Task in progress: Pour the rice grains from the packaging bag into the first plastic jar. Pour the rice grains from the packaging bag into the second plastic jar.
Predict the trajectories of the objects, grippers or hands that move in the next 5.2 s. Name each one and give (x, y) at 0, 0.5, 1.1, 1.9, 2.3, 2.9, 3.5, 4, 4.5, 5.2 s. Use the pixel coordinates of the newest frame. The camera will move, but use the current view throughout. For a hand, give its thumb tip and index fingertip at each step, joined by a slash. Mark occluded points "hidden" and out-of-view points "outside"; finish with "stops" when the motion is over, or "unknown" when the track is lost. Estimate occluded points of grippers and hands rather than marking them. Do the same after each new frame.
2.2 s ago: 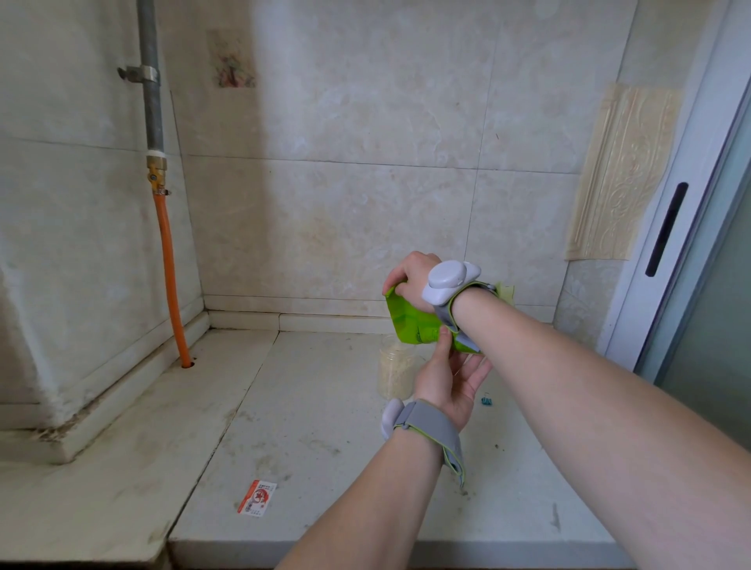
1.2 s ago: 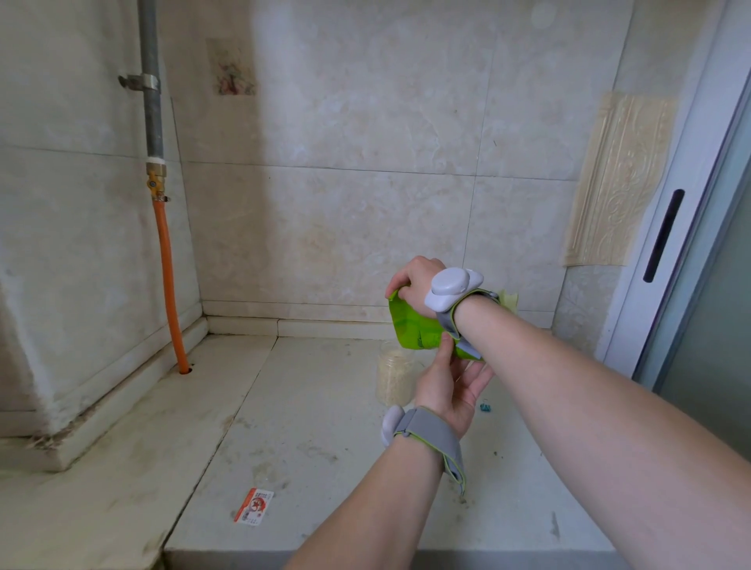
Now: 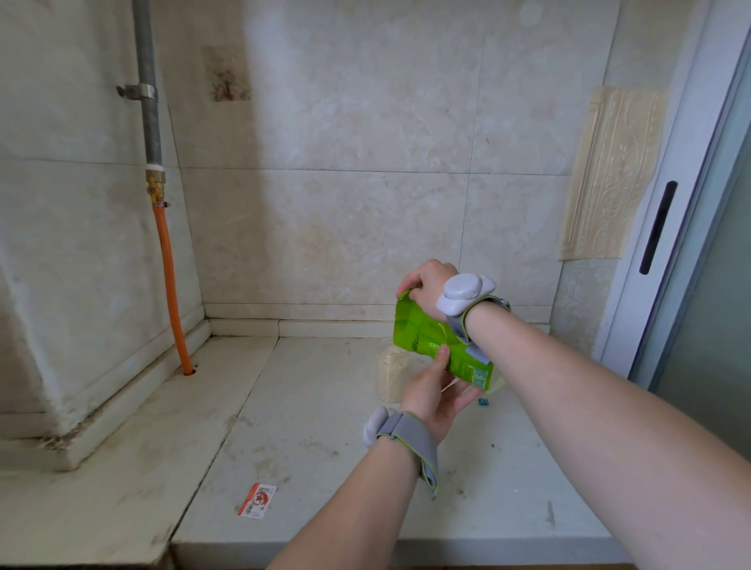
green rice bag: (441, 341) (441, 352) (371, 336) (347, 305) (360, 314) (368, 312) stops
left hand: (453, 349)/(465, 355) (439, 365)/(434, 374) (363, 348)/(363, 356) (341, 313)/(335, 328) (360, 319)/(351, 332) (355, 270)/(362, 292) (438, 284)/(443, 309) (440, 315)/(435, 328) (450, 365)/(430, 346) (472, 395)/(441, 378)
right hand: (420, 289)/(395, 293) (447, 293)/(425, 293) (397, 293)/(395, 287) (370, 303)/(371, 303) (381, 308)/(383, 309) (408, 282)/(405, 283) (465, 296)/(453, 290) (461, 330)/(449, 326) (474, 348)/(460, 348) (452, 360)/(473, 355)

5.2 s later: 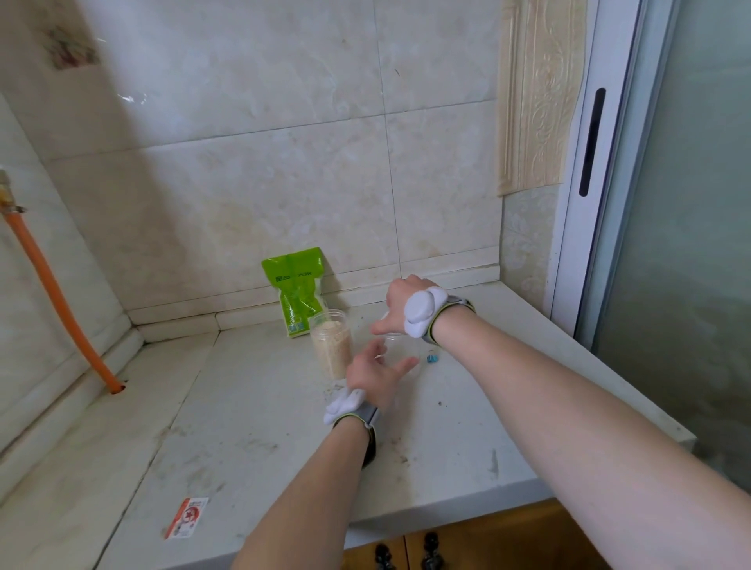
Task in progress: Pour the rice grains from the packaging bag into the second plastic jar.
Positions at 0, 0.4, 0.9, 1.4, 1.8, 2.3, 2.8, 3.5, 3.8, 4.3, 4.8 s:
clear plastic jar lid: (394, 322) (392, 318) (389, 317) (388, 316) (391, 276) (416, 326) (417, 332) hidden hidden hidden hidden
left hand: (416, 356)/(386, 343) (408, 356)/(379, 344) (406, 354)/(374, 342) (404, 354)/(371, 341) (404, 356)/(374, 345) (399, 363)/(369, 336) (400, 362)/(363, 336) (340, 328)/(331, 311) (289, 283)/(287, 273) (296, 288)/(270, 296) (294, 285)/(287, 279)
right hand: (386, 325)/(405, 317) (377, 324)/(368, 298) (377, 329)/(372, 300) (368, 328)/(384, 309) (377, 292)/(379, 265) (396, 311)/(406, 318) (412, 316)/(405, 308) (377, 275)/(359, 276) (345, 264)/(332, 266) (321, 275)/(325, 266) (306, 259)/(307, 265)

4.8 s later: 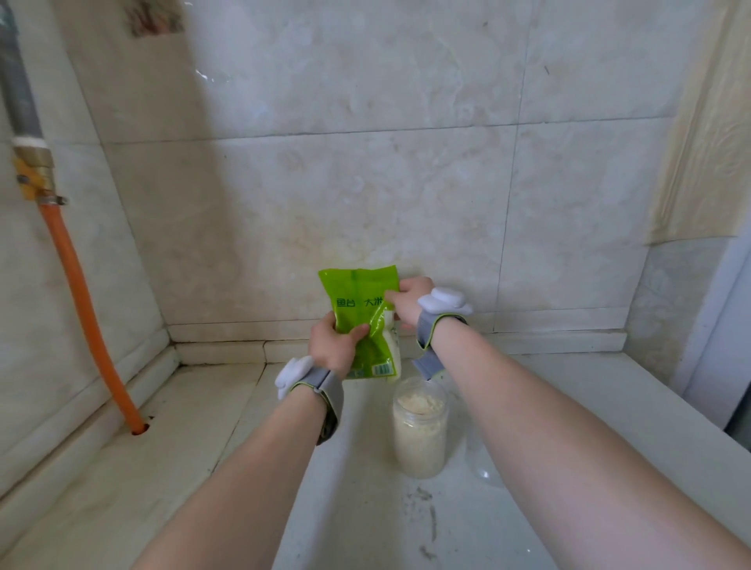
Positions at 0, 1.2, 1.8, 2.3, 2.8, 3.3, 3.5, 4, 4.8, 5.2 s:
green rice bag: (363, 321) (611, 409) (620, 418) (629, 415) (616, 414) (612, 412) (612, 416) (609, 424) (610, 420) (602, 420)
left hand: (368, 326)/(358, 316) (648, 443)/(651, 448) (665, 445)/(683, 465) (675, 434)/(708, 463) (668, 421)/(705, 445) (666, 416)/(705, 439) (665, 417)/(707, 441) (654, 416)/(686, 433) (638, 406)/(667, 418) (626, 405)/(662, 423)
right hand: (385, 294)/(386, 302) (595, 315)/(580, 306) (573, 325)/(557, 310) (564, 324)/(533, 314) (545, 323)/(506, 322) (552, 330)/(500, 339) (557, 330)/(501, 345) (560, 332)/(518, 364) (556, 339)/(516, 367) (549, 351)/(514, 368)

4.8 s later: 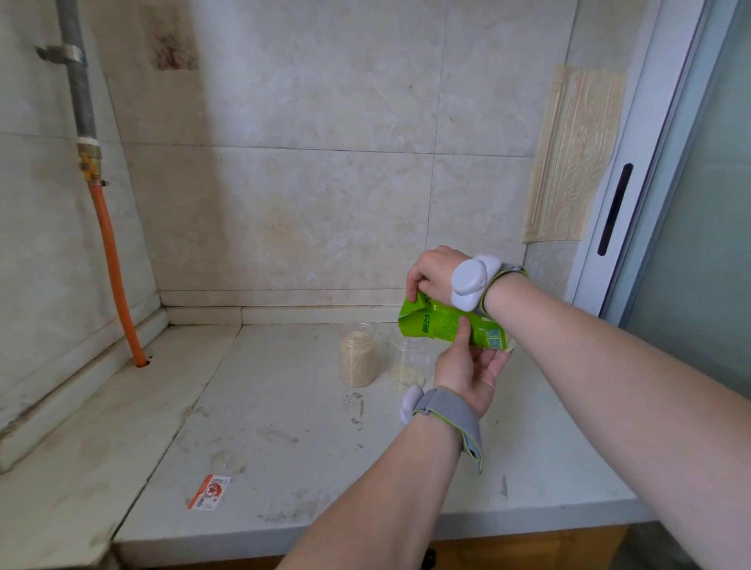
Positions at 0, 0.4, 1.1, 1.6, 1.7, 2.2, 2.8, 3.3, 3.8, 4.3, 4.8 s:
left hand: (471, 318)/(487, 326) (466, 319)/(484, 328) (455, 322)/(480, 322) (455, 319)/(484, 319) (456, 319)/(486, 318) (456, 318)/(488, 319) (458, 316)/(490, 317) (462, 316)/(492, 317) (457, 315)/(486, 314) stops

